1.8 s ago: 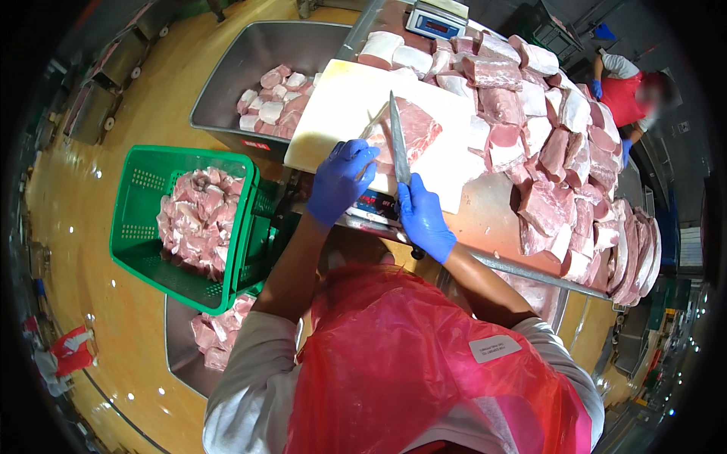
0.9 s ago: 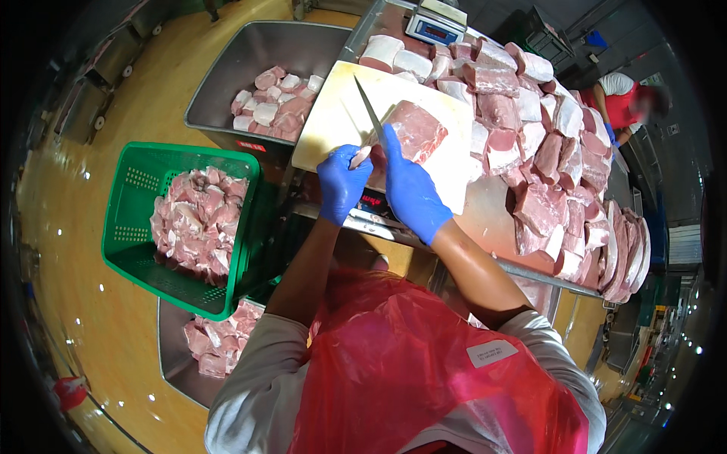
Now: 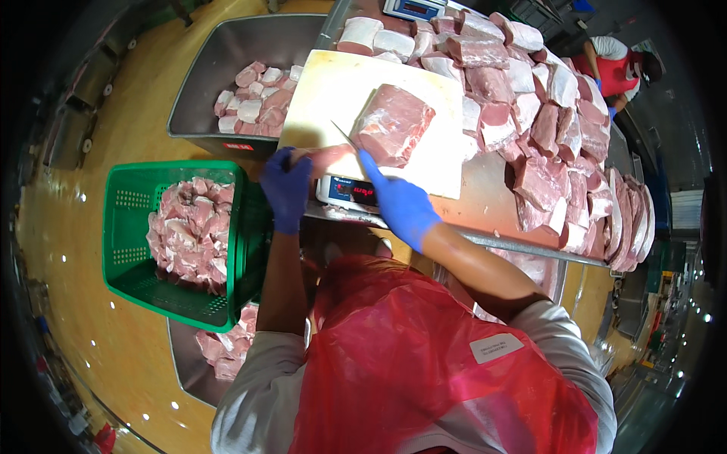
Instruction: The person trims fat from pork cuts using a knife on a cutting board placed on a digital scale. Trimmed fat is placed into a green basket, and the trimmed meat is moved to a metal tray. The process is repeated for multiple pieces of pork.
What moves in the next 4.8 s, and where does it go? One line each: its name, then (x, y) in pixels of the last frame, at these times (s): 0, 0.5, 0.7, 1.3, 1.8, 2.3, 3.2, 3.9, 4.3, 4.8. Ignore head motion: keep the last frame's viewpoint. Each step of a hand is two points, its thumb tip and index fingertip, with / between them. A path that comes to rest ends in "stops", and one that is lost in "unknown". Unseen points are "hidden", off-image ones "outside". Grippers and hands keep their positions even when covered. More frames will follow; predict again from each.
long knife with black handle: (366, 159) (469, 145) (435, 105) (437, 197) (463, 166) (419, 117) (435, 88) (407, 145) (340, 117) (418, 143)
pink pork loin chunk: (394, 125) (393, 126) (400, 112) (387, 112) (364, 108) (364, 108) (368, 105) (362, 111) stops
small pork scrap: hidden hidden hidden (422, 147) (379, 133) hidden hidden hidden hidden hidden
left hand: (299, 159)/(295, 156) (356, 137)/(337, 104) (408, 138)/(394, 93) (367, 126)/(395, 94) (392, 159)/(394, 151) (327, 183)/(320, 175) (385, 124)/(345, 86) (358, 147)/(349, 134) (357, 147)/(354, 147) (359, 153)/(352, 141)
right hand: (391, 201)/(370, 155) (465, 188)/(473, 144) (429, 139)/(443, 94) (445, 230)/(443, 182) (466, 197)/(472, 157) (427, 143)/(423, 104) (431, 91)/(422, 96) (415, 165)/(409, 132) (376, 143)/(341, 115) (454, 169)/(421, 145)

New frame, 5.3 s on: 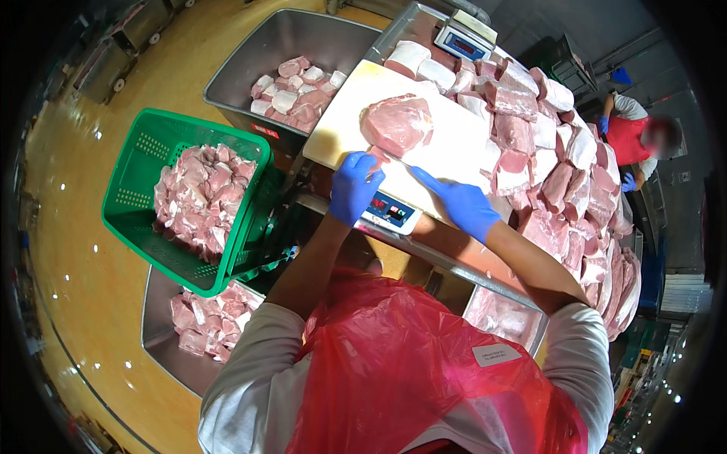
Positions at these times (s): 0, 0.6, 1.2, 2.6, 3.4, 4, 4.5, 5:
long knife with black handle: (415, 170) (362, 158) (490, 171) (457, 150) (441, 151) (488, 210) (493, 243) (506, 179)
pink pork loin chunk: (398, 124) (389, 129) (389, 129) (431, 150) (433, 146) (409, 121) (409, 121) (401, 125)
small pork trimming: (376, 159) (351, 176) hidden hidden hidden hidden hidden hidden
small pork scrap: hidden hidden hidden hidden hidden (449, 158) (248, 148) hidden
left hand: (375, 170)/(371, 161) (353, 192)/(347, 183) (279, 109)/(270, 93) (432, 171)/(428, 132) (419, 171)/(438, 135) (439, 160)/(457, 150) (261, 151)/(258, 148) (416, 95)/(386, 67)
right hand: (441, 195)/(414, 169) (391, 188)/(364, 153) (481, 192)/(499, 157) (455, 160)/(471, 124) (433, 183)/(448, 142) (476, 233)/(503, 200) (489, 252)/(507, 224) (500, 194)/(523, 157)

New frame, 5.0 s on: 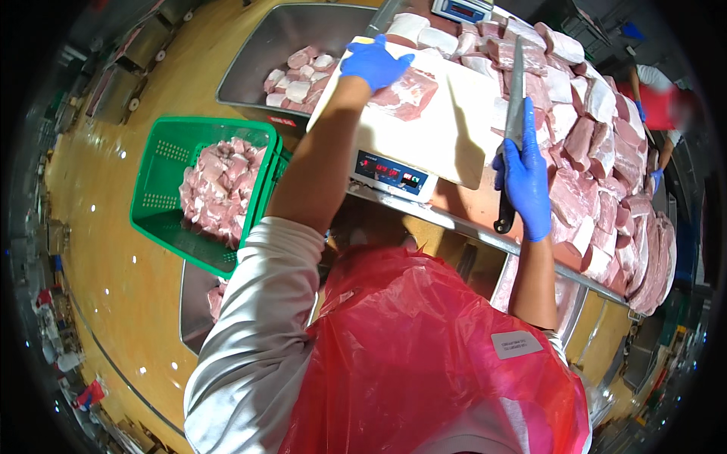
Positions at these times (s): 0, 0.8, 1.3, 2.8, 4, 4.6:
long knife with black handle: (513, 131) (455, 142) (429, 140) (501, 123) (402, 132) (508, 141)
pink pork loin chunk: (401, 91) (414, 106) stops
thin fat sliver: hidden hidden (405, 137) (240, 147) hidden hidden
left hand: (412, 60)/(380, 39) (401, 138)/(399, 128) (406, 141)/(402, 140) (248, 137)/(242, 131) (405, 150)/(403, 146) (283, 132)/(278, 120)
right hand: (509, 147)/(528, 105) (466, 168)/(463, 134) (460, 163)/(431, 136) (506, 147)/(503, 116) (444, 145)/(406, 131) (500, 143)/(492, 144)

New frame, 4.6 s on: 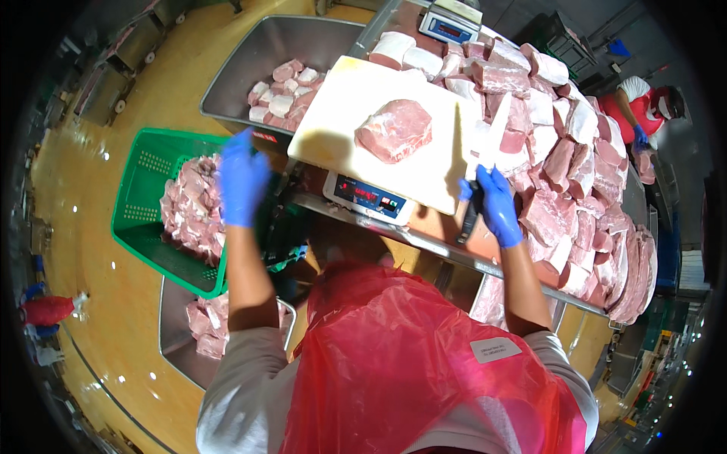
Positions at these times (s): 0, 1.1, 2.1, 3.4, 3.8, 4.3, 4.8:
long knife with black handle: (486, 165) (512, 302) (511, 244) (372, 130) (410, 192) (406, 187) (459, 141)
pork loin chunk with white fat side: hidden (481, 136) (409, 126) (398, 125) (411, 135) stops
flat pork slice: hidden hidden hidden (367, 134) (385, 188) (377, 176) hidden
left hand: (262, 155)/(257, 142) (481, 156)/(481, 132) (365, 122)/(353, 123) (368, 148)/(355, 146) (349, 154)/(339, 151) (373, 185)/(372, 169) (357, 144)/(370, 127)
right hand: (479, 167)/(471, 168) (504, 303)/(494, 300) (506, 244)/(500, 247) (389, 185)/(380, 129) (431, 228)/(410, 185) (431, 224)/(408, 182) (451, 149)/(473, 123)

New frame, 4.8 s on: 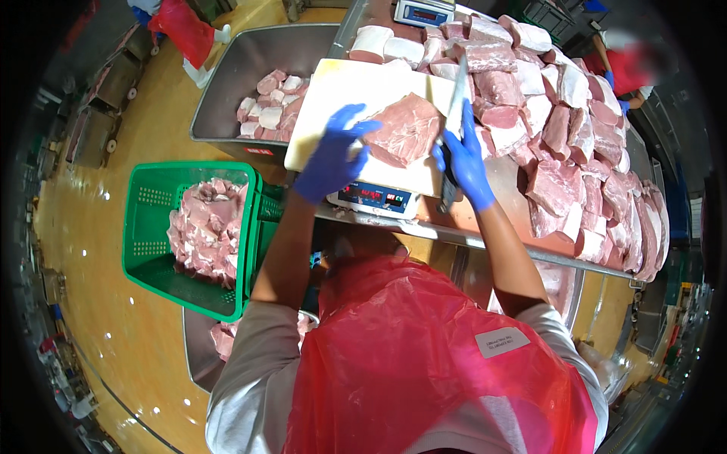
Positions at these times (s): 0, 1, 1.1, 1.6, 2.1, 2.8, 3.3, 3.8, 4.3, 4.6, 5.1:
long knife with black handle: (453, 127) (415, 171) (388, 134) (415, 186) (375, 158) (409, 157) (463, 190) (421, 151) (423, 176) (461, 202) (421, 156)
pork loin chunk with white fat side: (403, 129) (403, 129) (405, 123) (409, 129) (409, 128) (418, 125) (417, 133) (409, 129) (411, 130) (411, 130) (399, 126)
wide pork trimming strip: hidden (363, 141) (363, 137) (365, 155) (349, 166) hidden hidden hidden hidden hidden hidden
small pork trimming: hidden hidden hidden hidden hidden hidden hidden hidden (387, 169) (304, 186) hidden
left hand: (352, 147)/(363, 128) (355, 136)/(350, 128) (365, 140)/(360, 135) (347, 150)/(345, 150) (333, 170)/(332, 163) (398, 133)/(406, 117) (423, 135)/(435, 128) (398, 164)/(381, 156) (387, 170)/(374, 163) (289, 188)/(281, 180) (408, 98)/(416, 87)
right hand: (447, 136)/(464, 106) (444, 223)/(423, 171) (412, 187)/(397, 133) (448, 228)/(422, 186) (403, 196)/(380, 159) (442, 179)/(408, 158) (501, 209)/(467, 188) (445, 191)/(428, 152) (457, 203)/(428, 173) (488, 223)/(471, 195) (423, 147)/(417, 154)

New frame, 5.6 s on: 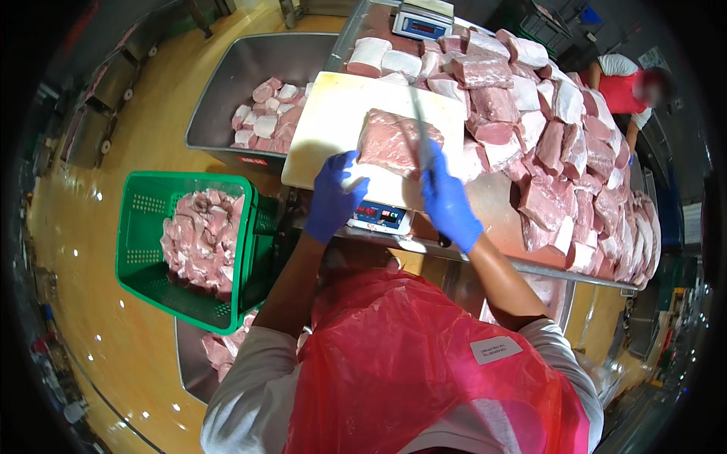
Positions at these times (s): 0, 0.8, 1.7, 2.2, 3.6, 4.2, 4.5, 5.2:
long knife with black handle: (425, 153) (427, 197) (400, 194) (372, 182) (363, 146) (390, 179) (374, 170) (370, 172)
ragged fatty pork trimming: hidden (346, 150) (364, 188) (340, 187) hidden hidden hidden hidden
thin pork trimming: hidden hidden hidden hidden hidden (369, 179) (362, 174) (362, 194)
left hand: (362, 172)/(355, 158) (345, 153)/(340, 136) (368, 189)/(364, 180) (341, 200)/(336, 194) (363, 173)/(361, 169) (363, 188)/(358, 185) (358, 182)/(353, 181) (352, 208)/(348, 203)
right hand: (428, 172)/(431, 145) (441, 232)/(434, 187) (432, 226)/(401, 189) (409, 224)/(379, 186) (391, 193)/(370, 148) (424, 218)/(394, 179) (401, 207)/(380, 170) (407, 203)/(378, 175)

